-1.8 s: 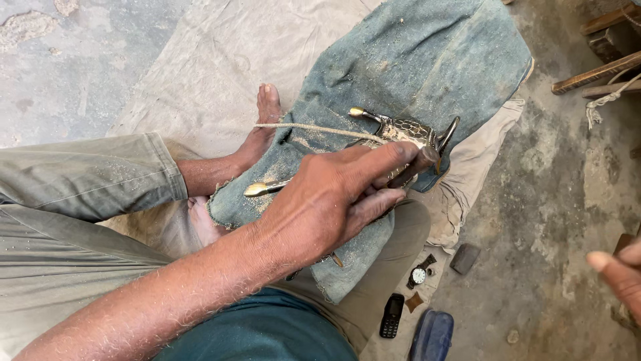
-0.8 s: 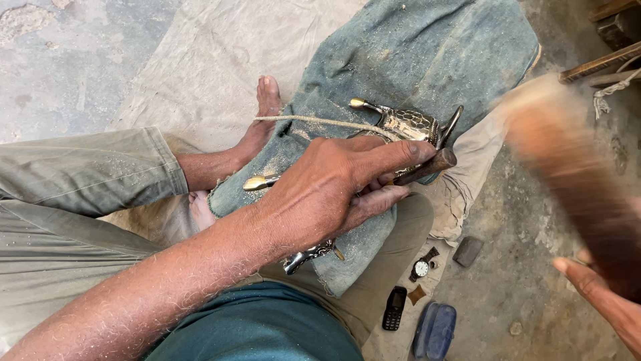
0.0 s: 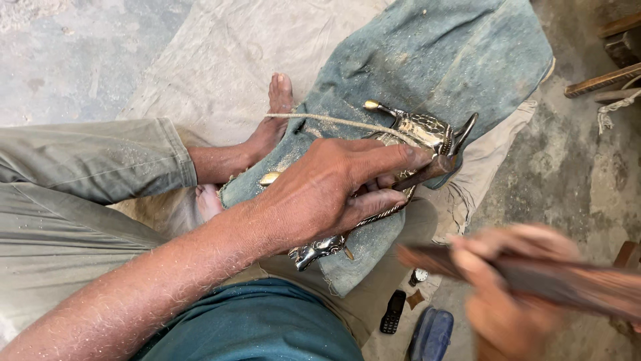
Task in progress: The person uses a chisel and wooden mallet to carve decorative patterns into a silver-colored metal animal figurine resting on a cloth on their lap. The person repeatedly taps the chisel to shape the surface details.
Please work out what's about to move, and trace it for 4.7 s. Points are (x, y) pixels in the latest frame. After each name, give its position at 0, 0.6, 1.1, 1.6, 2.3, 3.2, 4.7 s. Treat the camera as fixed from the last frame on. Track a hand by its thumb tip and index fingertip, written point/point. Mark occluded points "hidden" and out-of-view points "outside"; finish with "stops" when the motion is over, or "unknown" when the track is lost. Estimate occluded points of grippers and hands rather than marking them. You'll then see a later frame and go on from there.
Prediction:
metal chisel: (423, 175) (432, 188) (435, 193) (435, 183) (396, 161) (409, 179) (410, 178)
wooden mallet stick: (541, 279) (568, 230) outside outside (592, 287) (561, 215) (634, 188)
left hand: (401, 202)/(428, 151) (409, 213)/(439, 167) (410, 215)/(447, 173) (408, 212)/(439, 163) (387, 198)/(407, 145) (392, 205)/(409, 163) (390, 206)/(414, 163)
right hand: (462, 248)/(502, 228) (591, 272)/(623, 249) (591, 291)/(611, 271) (607, 290)/(628, 266) (545, 273)/(584, 249) (587, 262)/(610, 228) (569, 251)/(583, 237)

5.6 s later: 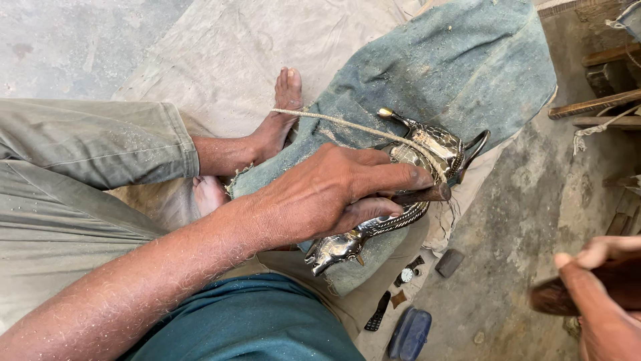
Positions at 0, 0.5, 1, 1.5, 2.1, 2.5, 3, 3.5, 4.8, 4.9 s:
metal chisel: (421, 196) (427, 183) (422, 206) (425, 209) (429, 217) (444, 168) (425, 188) (418, 198) (427, 199) (425, 202)
wooden mallet stick: (601, 286) (612, 261) (583, 321) (528, 258) (575, 270) (578, 343) (582, 302) (527, 235) (599, 219) (519, 232)
left hand: (403, 216)/(431, 178) (408, 216)/(434, 172) (406, 225)/(429, 190) (405, 232)/(438, 195) (407, 233)/(443, 205) (419, 203)/(444, 163) (405, 215)/(418, 180) (404, 218)/(432, 183) (410, 222)/(436, 189) (407, 223)/(437, 189)
right hand: (555, 262)/(573, 255) (523, 274)/(554, 258) (529, 273)/(568, 267) (533, 307)/(562, 299) (559, 303)/(539, 288) (547, 295)/(551, 278) (529, 283)/(547, 271) (564, 271)/(578, 245) (529, 267)/(547, 246) (537, 264)/(561, 238)

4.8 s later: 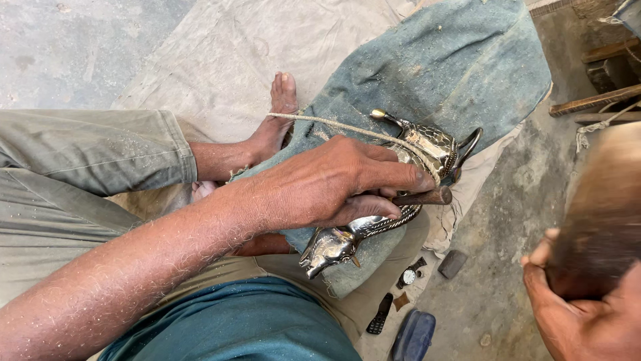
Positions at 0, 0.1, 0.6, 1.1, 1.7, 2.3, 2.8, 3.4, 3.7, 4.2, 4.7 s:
metal chisel: (423, 199) (420, 201) (425, 201) (422, 204) (432, 173) (413, 183) (416, 184) (337, 138) (408, 164) (428, 185) (424, 187)
wooden mallet stick: (601, 216) (520, 231) (597, 258) (520, 237) (586, 215) (572, 280) (554, 197) (501, 296) (492, 272) (520, 257) (543, 229)
silver metal animal figurine: (403, 211) (403, 211) (403, 211) (403, 211) (403, 211) (403, 211) (403, 211) (403, 211) (403, 196) (386, 215) (386, 215)
left hand: (406, 222)/(431, 188) (403, 223)/(432, 188) (397, 228)/(433, 187) (397, 226)/(434, 185) (404, 202)/(429, 157) (390, 214)/(408, 173) (396, 202)/(417, 157) (327, 174)/(335, 134) (385, 197)/(414, 153) (396, 209)/(440, 172) (397, 207)/(438, 173)
right hand: (531, 266)/(548, 244) (539, 262)/(563, 235) (533, 265)/(549, 246) (536, 277)/(547, 252) (530, 264)/(549, 251) (503, 265)/(541, 253) (516, 276)/(538, 251) (369, 242)/(395, 239) (383, 248)/(413, 233) (472, 255)/(501, 233) (482, 246)/(501, 228)

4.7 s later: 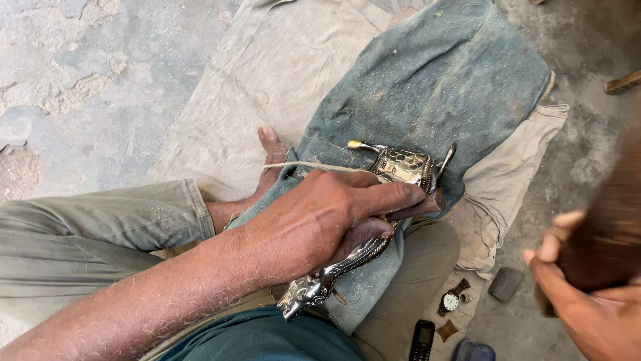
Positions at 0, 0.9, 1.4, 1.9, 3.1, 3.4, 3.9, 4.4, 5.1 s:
metal chisel: (414, 210) (413, 210) (421, 215) (424, 214) (424, 215) (425, 218) (423, 215) (421, 218) (400, 208)
wooden mallet stick: (603, 236) (512, 224) (595, 192) (602, 212) (625, 282) (537, 219) (634, 280) (542, 235) (545, 236)
left hand: (389, 234)/(426, 193) (389, 233)/(423, 188) (392, 239)/(427, 196) (399, 235)/(431, 194) (395, 243)/(430, 196) (394, 244)/(426, 198) (393, 244)/(430, 195) (393, 244)/(422, 199) (378, 236)/(403, 194)
right hand: (528, 263)/(546, 239) (534, 273)/(551, 248) (524, 274)/(537, 242) (573, 273)/(578, 244) (549, 282)/(570, 252) (550, 288)/(564, 249) (560, 293)/(578, 258) (572, 300)/(582, 263) (570, 304)/(581, 260)

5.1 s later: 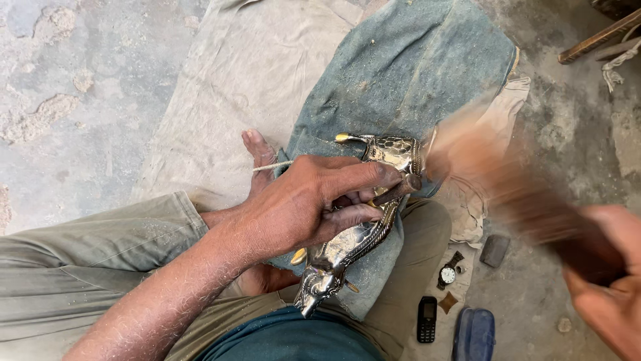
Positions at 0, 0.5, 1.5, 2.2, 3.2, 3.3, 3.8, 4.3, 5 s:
metal chisel: (397, 192) (387, 193) (385, 203) (369, 162) (393, 191) (393, 189) (395, 189) (389, 180) (390, 176)
wooden mallet stick: (526, 201) (501, 192) (496, 209) (566, 305) (522, 221) (607, 204) (518, 224) (612, 233) (578, 266)
silver metal animal figurine: (369, 229) (369, 229) (369, 229) (369, 210) (363, 218) stops
left hand: (379, 221)/(398, 177) (373, 221)/(392, 178) (378, 223)/(401, 182) (363, 202)/(369, 155) (375, 216)/(402, 174) (372, 215)/(398, 171) (371, 214)/(400, 171) (371, 206)/(394, 165) (372, 206)/(388, 166)
right hand: (555, 259)/(560, 218) (551, 251)/(539, 225) (542, 241)/(554, 207) (468, 272)/(502, 259) (531, 270)/(548, 250) (530, 270)/(550, 250) (517, 270)/(532, 252) (522, 281)/(531, 271) (526, 264)/(556, 241)

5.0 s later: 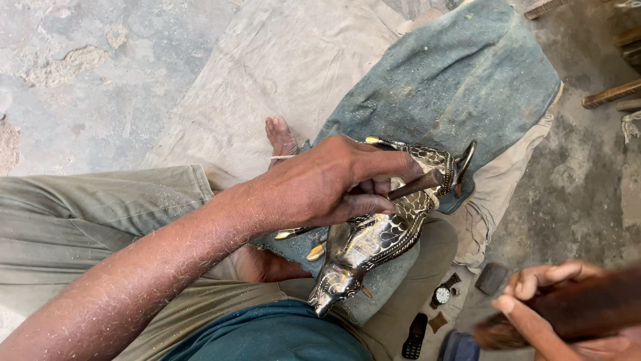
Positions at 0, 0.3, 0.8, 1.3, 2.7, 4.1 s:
metal chisel: (416, 187) (411, 192) (418, 203) (423, 203) (424, 200) (425, 208)
wooden mallet stick: (576, 307) (524, 228) (522, 248) (600, 277) (603, 252) (603, 245)
left hand: (392, 213)/(415, 176) (393, 219)/(423, 182) (394, 225)/(427, 190) (391, 224)/(430, 186) stops
right hand: (523, 296)/(557, 279) (540, 287)/(560, 267) (541, 291)/(551, 262) (585, 279)/(568, 267) (543, 294)/(565, 268) (548, 300)/(560, 281)

